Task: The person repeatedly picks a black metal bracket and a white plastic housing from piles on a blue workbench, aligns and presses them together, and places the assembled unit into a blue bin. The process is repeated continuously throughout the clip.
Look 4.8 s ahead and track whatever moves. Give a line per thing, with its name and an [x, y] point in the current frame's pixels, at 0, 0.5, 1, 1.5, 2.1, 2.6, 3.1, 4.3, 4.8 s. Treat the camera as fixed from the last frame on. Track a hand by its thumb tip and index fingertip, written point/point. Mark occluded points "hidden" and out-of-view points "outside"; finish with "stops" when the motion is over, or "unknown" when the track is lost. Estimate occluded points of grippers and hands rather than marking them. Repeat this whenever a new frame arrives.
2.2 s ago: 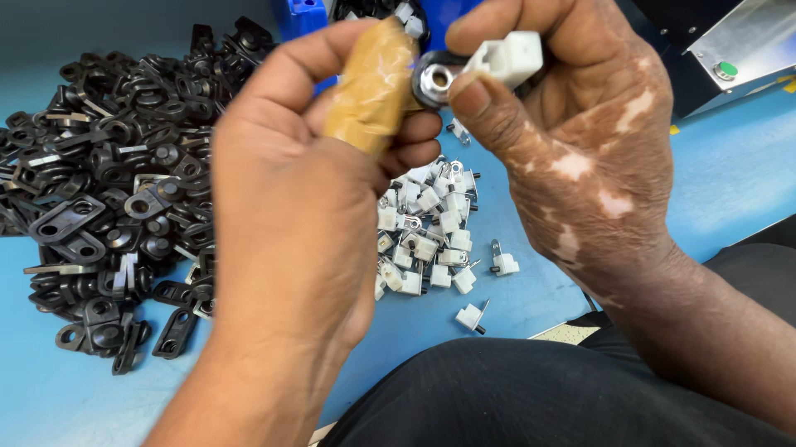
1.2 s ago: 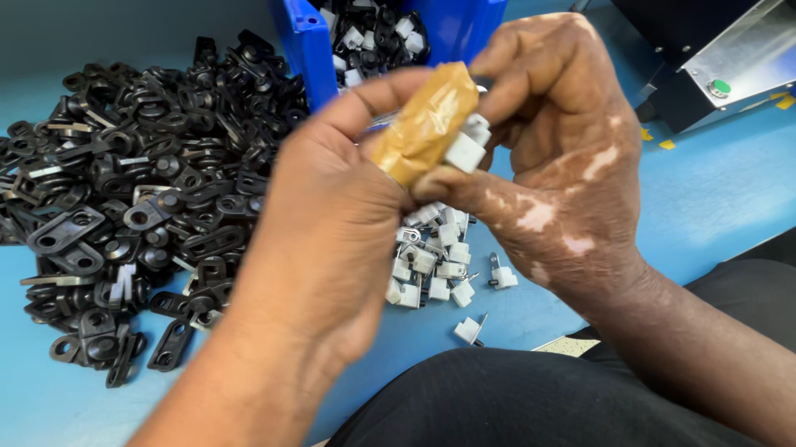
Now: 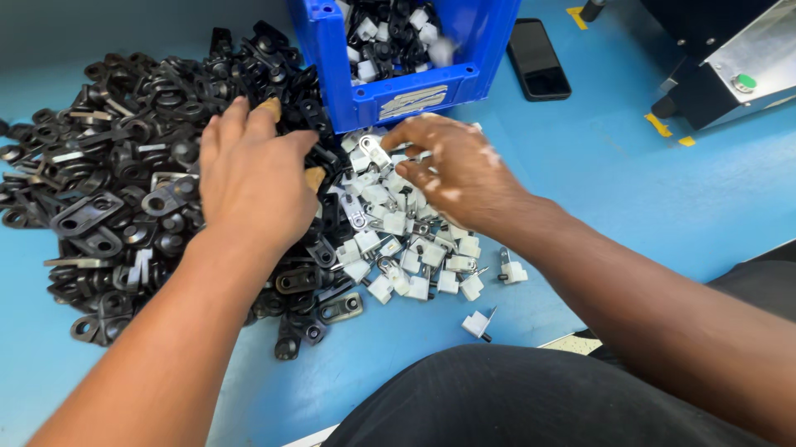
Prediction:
white plastic housing with metal tab: hidden [416, 134] [452, 134] [467, 139] [454, 69] [479, 88] [512, 81] [476, 137] [470, 139]
black oval bracket: hidden hidden [416, 165] [427, 144] [422, 85] [444, 126] [465, 127] [469, 79] [449, 110]
left hand: [305, 176]/[313, 137] [337, 163]/[335, 142] [396, 164]/[419, 140] [390, 139]/[430, 144] [412, 140]/[409, 52] [410, 115]/[407, 83] [442, 97]/[430, 75] [429, 101]/[423, 55] [431, 63]/[429, 52]
right hand: [397, 172]/[386, 153] [409, 145]/[421, 135] [448, 155]/[452, 120] [483, 155]/[472, 115] [455, 109]/[466, 48] [483, 120]/[500, 61] [493, 100]/[503, 59] [443, 172]/[475, 95] [457, 181]/[503, 107]

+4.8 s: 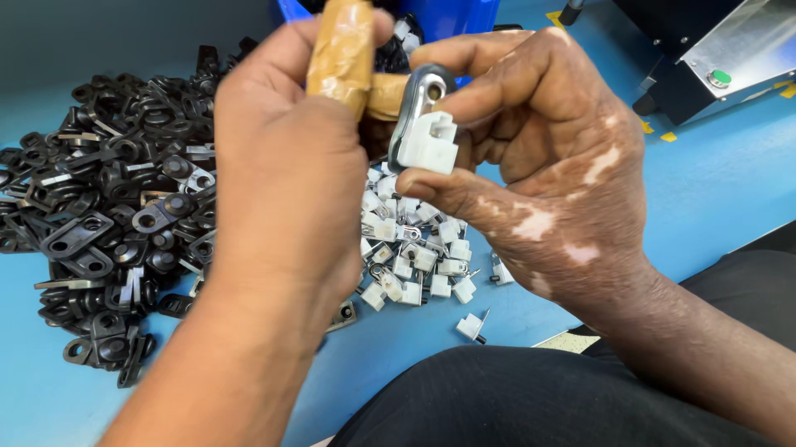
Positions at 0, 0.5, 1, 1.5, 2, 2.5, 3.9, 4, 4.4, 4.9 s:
black oval bracket: [408, 114] [442, 104] hidden hidden hidden hidden hidden hidden hidden hidden
white plastic housing with metal tab: hidden hidden hidden hidden [447, 154] [428, 147] [435, 94] [440, 84] [453, 99] [465, 93]
black oval bracket: hidden hidden hidden hidden [288, 177] [398, 156] [397, 108] [409, 98] [425, 160] [415, 133]
left hand: [386, 68]/[385, 57] [377, 173]/[368, 90] [305, 222]/[297, 200] [278, 232]/[272, 207] [270, 207]/[262, 188] [376, 193]/[371, 144] [406, 143]/[391, 77] [411, 142]/[391, 71] [412, 127]/[395, 79] [388, 122]/[373, 85]
right hand: [419, 185]/[460, 109] [402, 195]/[446, 127] [415, 159]/[424, 103] [398, 214]/[391, 199] [437, 176]/[440, 136] [428, 171]/[420, 137] [439, 120]/[438, 80] [450, 116]/[447, 80] [434, 145]/[462, 77] [443, 132]/[479, 76]

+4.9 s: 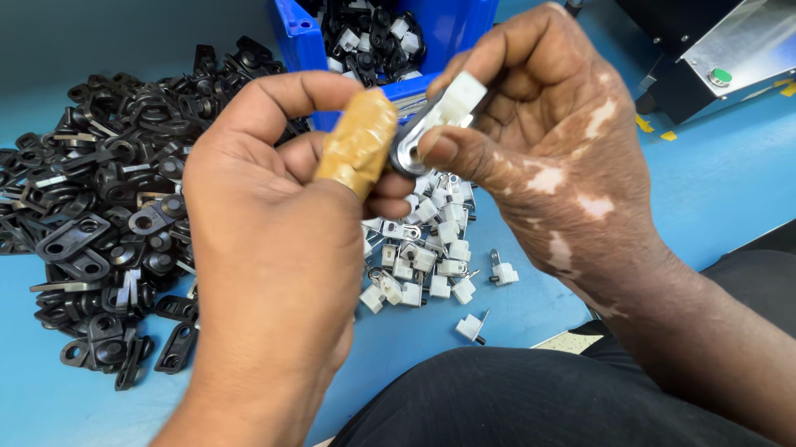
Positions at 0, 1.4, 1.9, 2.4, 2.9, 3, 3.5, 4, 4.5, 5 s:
white plastic housing with metal tab: [459, 99] [432, 145] [418, 154] [448, 135] [382, 46] hidden hidden hidden hidden hidden
black oval bracket: [410, 139] [422, 89] [419, 111] [429, 119] [367, 24] hidden hidden hidden hidden hidden
white plastic housing with metal tab: hidden hidden hidden hidden hidden hidden hidden [393, 182] [398, 161] [395, 171]
black oval bracket: hidden hidden hidden hidden hidden hidden hidden [356, 194] [383, 198] [356, 178]
left hand: [384, 129]/[369, 92] [379, 162]/[357, 86] [388, 115]/[379, 74] [382, 162]/[390, 135] [272, 217]/[262, 195] [298, 213]/[280, 196] [282, 217]/[292, 173] [347, 219]/[335, 172] [349, 191]/[373, 183] [345, 186]/[376, 185]
right hand: [437, 139]/[473, 83] [400, 186]/[442, 113] [403, 197]/[445, 129] [422, 183]/[469, 111] [437, 87]/[456, 38] [414, 135]/[425, 106] [362, 213]/[377, 182] [385, 205]/[391, 170] [390, 181]/[397, 147] [402, 192]/[389, 151]

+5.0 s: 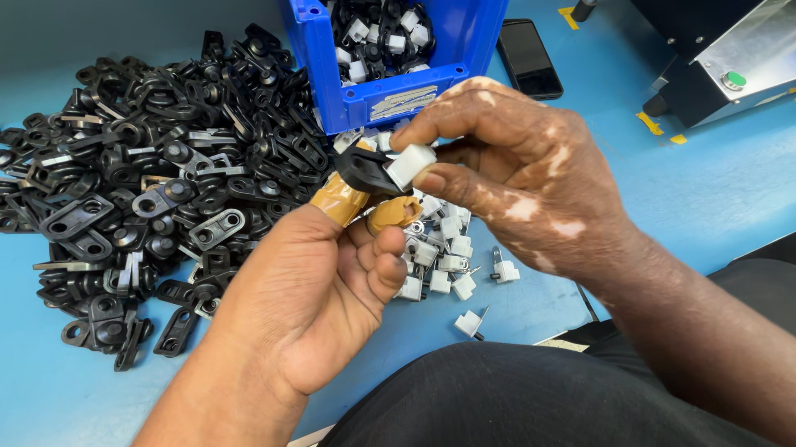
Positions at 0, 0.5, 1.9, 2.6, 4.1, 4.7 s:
white plastic housing with metal tab: [410, 165] [405, 111] [488, 115] [461, 137] [454, 152] [457, 148]
black oval bracket: [369, 171] [380, 122] [450, 137] [429, 106] [434, 128] [435, 121]
left hand: [358, 180]/[388, 180] [382, 162]/[365, 97] [423, 131]/[400, 87] [402, 126]/[375, 55] [387, 153]/[397, 133] [370, 176]/[393, 83]
right hand: [417, 188]/[405, 146] [406, 137]/[404, 104] [455, 138]/[489, 91] [435, 163]/[447, 112] [433, 207]/[474, 113] [419, 208]/[472, 137]

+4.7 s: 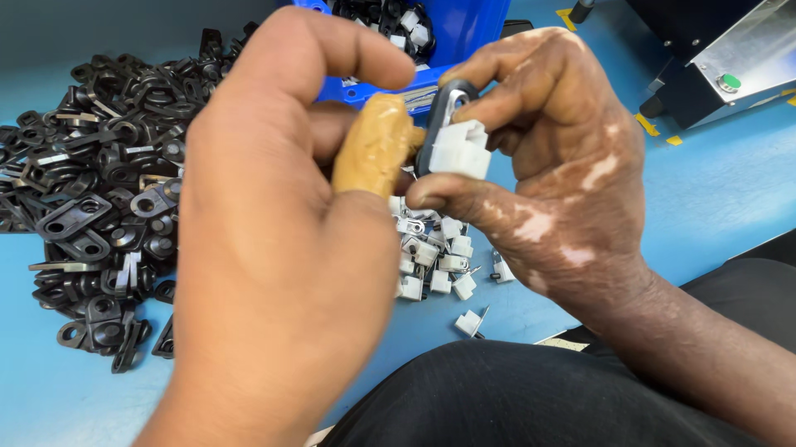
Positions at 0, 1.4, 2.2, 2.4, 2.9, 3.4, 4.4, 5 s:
white plastic housing with metal tab: hidden [381, 153] [402, 126] [413, 118] [440, 109] [479, 74] [432, 132] [415, 195]
black oval bracket: hidden [347, 178] [378, 134] [392, 177] [406, 140] [419, 81] [412, 102] [401, 187]
left hand: [373, 179]/[397, 87] [314, 174]/[349, 169] [376, 168]/[362, 108] [371, 144]/[367, 113] [385, 125]/[359, 81] [364, 96]/[355, 78] [365, 94]/[377, 79] [344, 191]/[352, 142]
right hand: [422, 210]/[474, 140] [392, 174]/[386, 139] [410, 163]/[405, 97] [400, 166]/[423, 94] [407, 135]/[466, 77] [439, 117]/[464, 77] [402, 177]/[450, 99] [419, 231]/[428, 185]

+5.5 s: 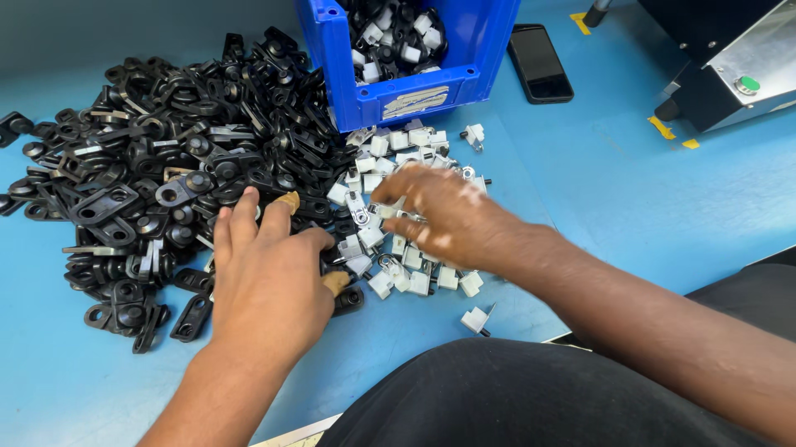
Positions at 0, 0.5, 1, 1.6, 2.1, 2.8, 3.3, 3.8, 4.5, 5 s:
white plastic housing with metal tab: hidden [388, 194] [412, 129] [426, 71] [438, 112] [497, 77] [494, 89] [475, 138] [463, 152] [458, 166]
black oval bracket: hidden [298, 194] [389, 166] [402, 94] [410, 165] [436, 109] [452, 86] [445, 117] [446, 125] [457, 126]
left hand: [326, 274]/[323, 242] [259, 155]/[287, 165] [358, 148]/[377, 128] [404, 141]/[380, 64] [404, 118]/[406, 86] [391, 104]/[393, 71] [423, 108]/[405, 48] [423, 95]/[414, 63] [414, 145]/[424, 75] [424, 176]/[425, 128]
right hand: [387, 227]/[380, 201] [377, 219]/[382, 180] [416, 156]/[418, 98] [427, 104]/[422, 52] [421, 151]/[456, 86] [462, 109]/[479, 76] [452, 115]/[463, 72] [460, 177]/[489, 118] [427, 209]/[490, 133] [423, 208]/[472, 139]

